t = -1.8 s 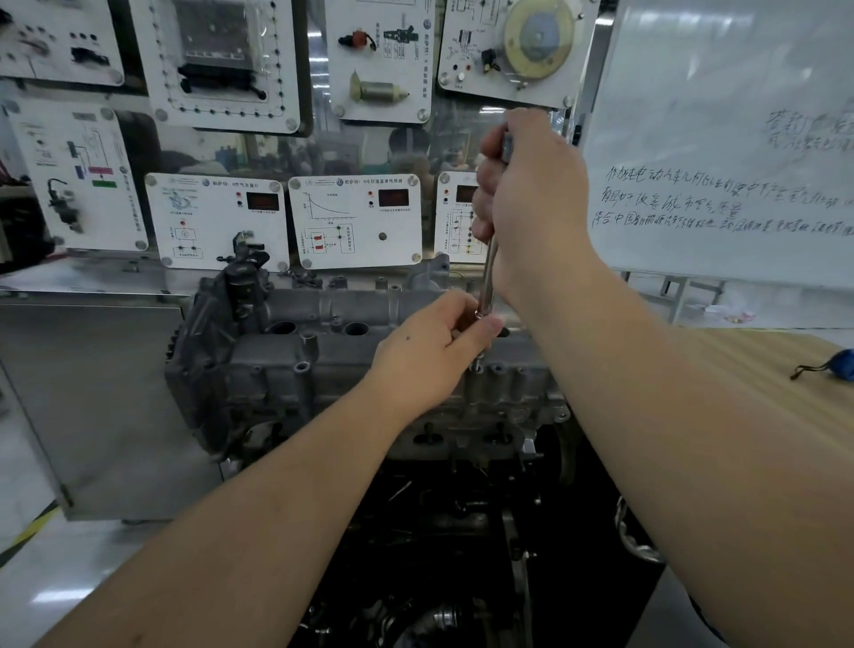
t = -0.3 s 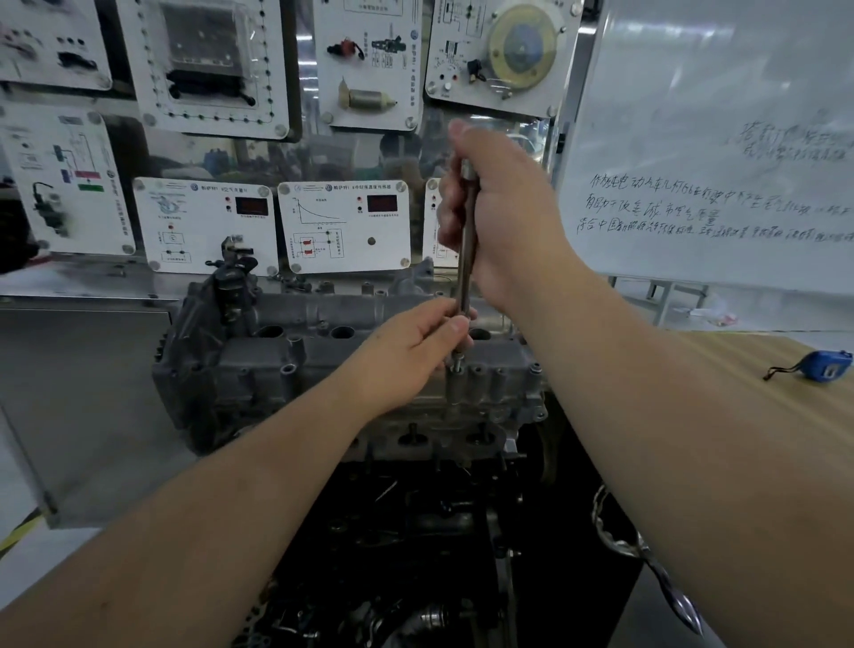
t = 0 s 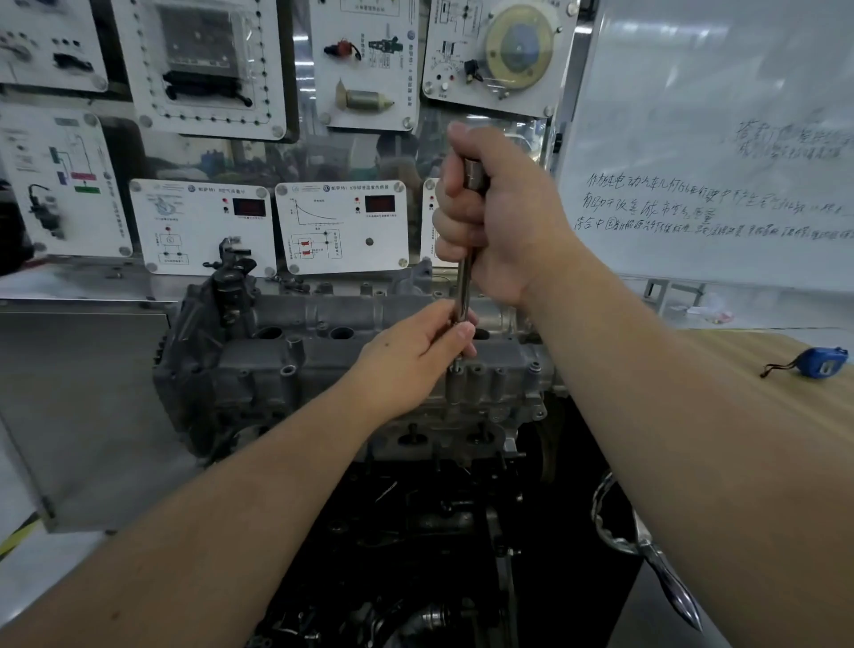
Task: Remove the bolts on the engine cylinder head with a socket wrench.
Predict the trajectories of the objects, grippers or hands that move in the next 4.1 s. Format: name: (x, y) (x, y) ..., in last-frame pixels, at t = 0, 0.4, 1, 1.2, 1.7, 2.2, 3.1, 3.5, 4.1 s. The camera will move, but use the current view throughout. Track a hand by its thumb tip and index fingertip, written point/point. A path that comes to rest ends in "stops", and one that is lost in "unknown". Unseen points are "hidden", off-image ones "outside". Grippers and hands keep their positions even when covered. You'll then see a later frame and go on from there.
right hand: (449, 135)/(454, 186) (455, 139)/(443, 182) (473, 135)/(478, 188) (475, 138)/(480, 192) (484, 136)/(481, 196) (486, 136)/(479, 196) (474, 139)/(462, 174) (460, 147)/(460, 184) (460, 148)/(454, 181)

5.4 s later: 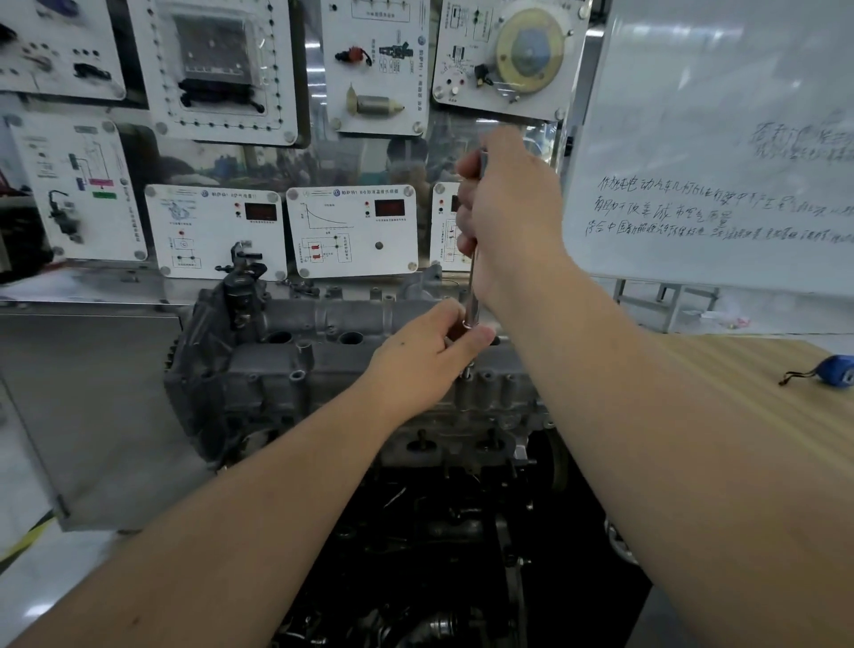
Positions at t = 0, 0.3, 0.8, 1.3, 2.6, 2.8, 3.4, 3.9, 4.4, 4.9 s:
steel socket extension bar with bit: (474, 257) (475, 257) (473, 257) (474, 257) (473, 260) (484, 255) (481, 259) (524, 243) (641, 312) outside
long cylinder head bolt: (468, 373) (468, 373) (468, 373) (468, 373) (468, 373) (468, 373) (468, 369) (466, 359) (475, 358) (799, 472)
left hand: (489, 325)/(475, 337) (476, 322)/(482, 338) (479, 321)/(482, 338) (477, 323)/(484, 335) (489, 323)/(473, 329) (477, 321)/(483, 332) (471, 381)/(478, 342) (482, 365)/(477, 332) (487, 339)/(491, 329) (784, 427)/(763, 419)
right hand: (477, 160)/(465, 178) (473, 147)/(457, 189) (469, 144)/(456, 187) (468, 150)/(462, 184) (491, 145)/(462, 189) (495, 147)/(485, 190) (507, 156)/(475, 243) (562, 129)/(520, 221) (664, 187)/(613, 292) outside

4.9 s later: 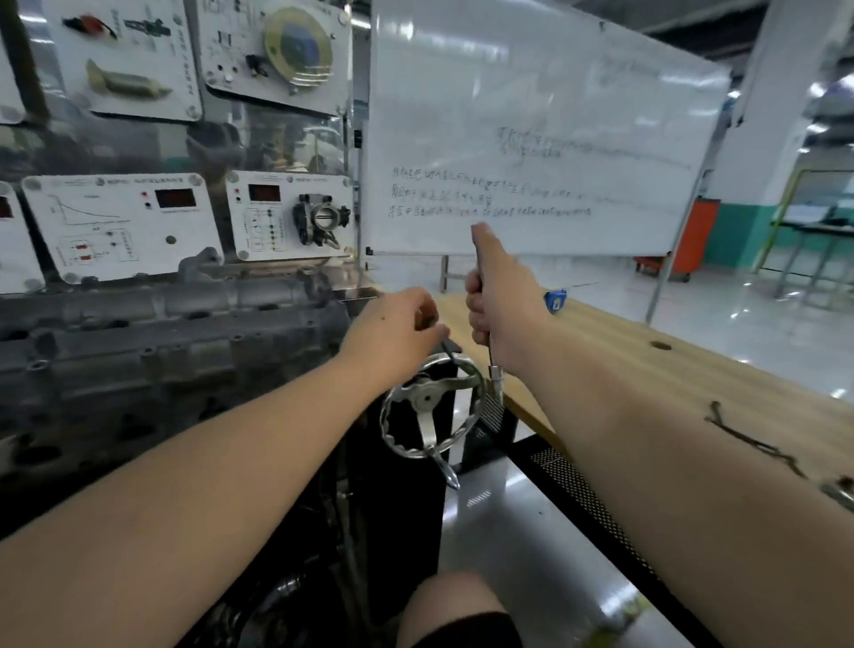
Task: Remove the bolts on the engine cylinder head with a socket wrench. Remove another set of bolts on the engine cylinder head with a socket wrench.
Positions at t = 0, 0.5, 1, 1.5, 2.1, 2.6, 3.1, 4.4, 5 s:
steel socket extension bar with bit: (487, 314) (673, 423) (722, 421) (584, 390) (394, 295) (333, 235) (310, 234) (306, 241) (304, 239)
long cylinder head bolt: (446, 347) (617, 423) hidden hidden hidden hidden hidden hidden hidden
left hand: (447, 325)/(434, 322) (616, 426)/(607, 421) (679, 458)/(673, 450) (544, 418)/(544, 425) (360, 337)/(360, 334) (318, 325)/(309, 303) (321, 326)/(314, 318) (327, 327)/(316, 313) (320, 332)/(314, 313)
right hand: (474, 222)/(469, 288) (654, 358)/(641, 387) (710, 349)/(694, 382) (573, 312)/(554, 348) (399, 219)/(375, 252) (353, 154)/(334, 220) (312, 155)/(292, 194) (295, 162)/(302, 193) (298, 147)/(277, 179)

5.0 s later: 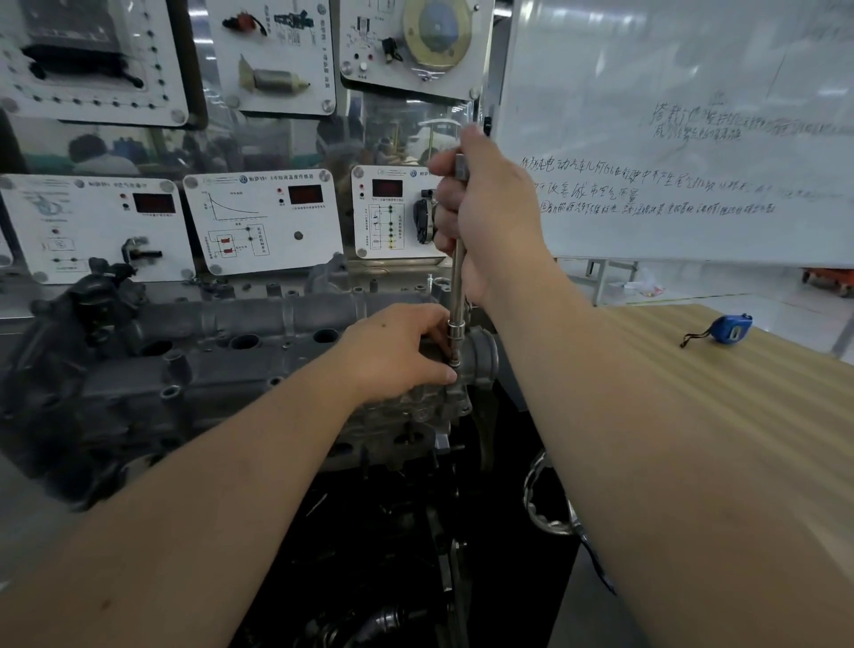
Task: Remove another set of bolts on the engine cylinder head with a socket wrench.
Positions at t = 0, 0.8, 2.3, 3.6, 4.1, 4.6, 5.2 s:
left hand: (460, 372)/(457, 348) (463, 369)/(461, 345) (466, 349)/(454, 343) (458, 316)/(457, 335) (462, 317)/(458, 338) (462, 318)/(470, 331) (473, 308)/(472, 334)
right hand: (467, 131)/(436, 176) (460, 131)/(438, 179) (477, 142)/(457, 185) (481, 129)/(436, 169) (475, 136)/(426, 172) (468, 143)/(439, 166) (467, 129)/(429, 157)

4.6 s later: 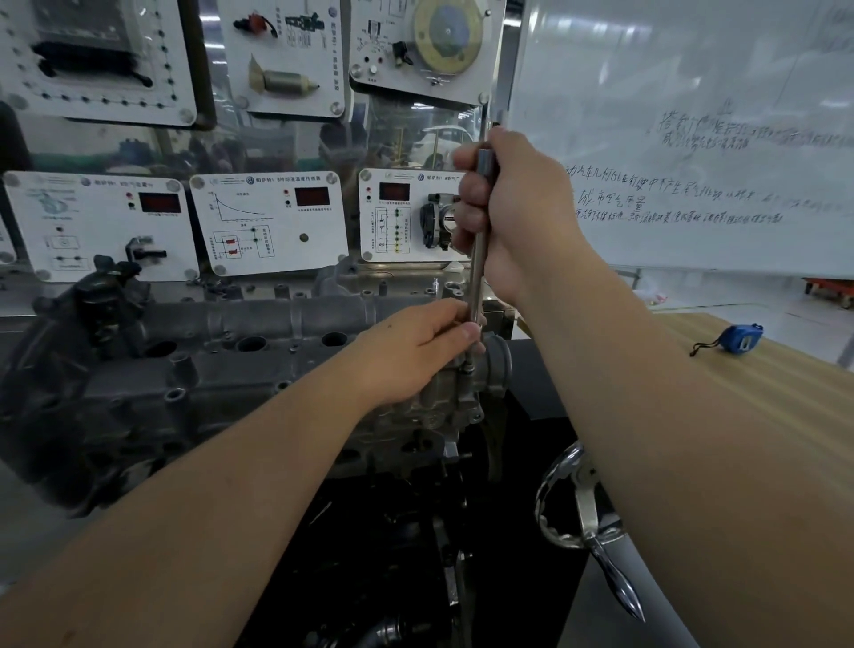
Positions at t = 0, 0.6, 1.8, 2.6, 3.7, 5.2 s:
left hand: (477, 323)/(485, 337) (489, 313)/(487, 340) (481, 316)/(482, 344) (484, 319)/(478, 346) (477, 322)/(495, 327) (490, 324)/(467, 335)
right hand: (488, 143)/(458, 166) (488, 128)/(449, 156) (490, 133)/(480, 165) (508, 136)/(492, 177) (479, 142)/(494, 170) (463, 160)/(450, 177)

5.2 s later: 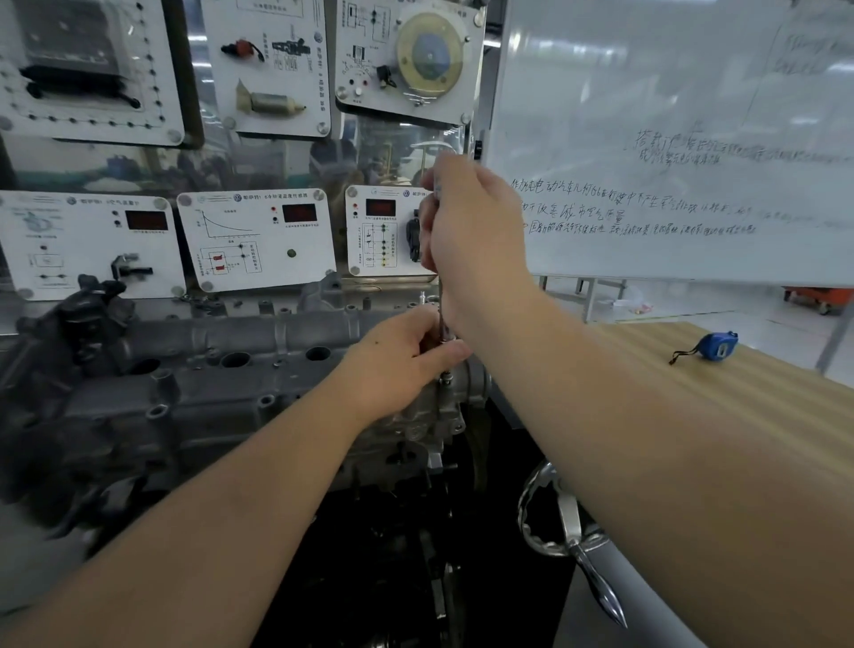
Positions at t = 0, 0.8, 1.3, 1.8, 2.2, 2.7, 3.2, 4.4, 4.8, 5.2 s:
steel socket extension bar with bit: (440, 274) (453, 270) (445, 273) (452, 272) (463, 272) (459, 272) (457, 271) (466, 273) stops
left hand: (467, 337)/(446, 348) (456, 334)/(469, 342) (467, 339)/(451, 350) (467, 339)/(457, 349) (466, 337)/(470, 346) (463, 339)/(474, 345) (469, 342)/(456, 350) (462, 333)/(465, 350) (462, 337)/(467, 351) (459, 339)/(459, 352)
right hand: (436, 183)/(424, 199) (445, 180)/(444, 193) (445, 180)/(427, 190) (449, 182)/(432, 196) (455, 173)/(467, 199) (449, 168)/(464, 198) (472, 177)/(444, 192) (475, 160)/(475, 208) (482, 162)/(483, 210) (474, 162)/(476, 212)

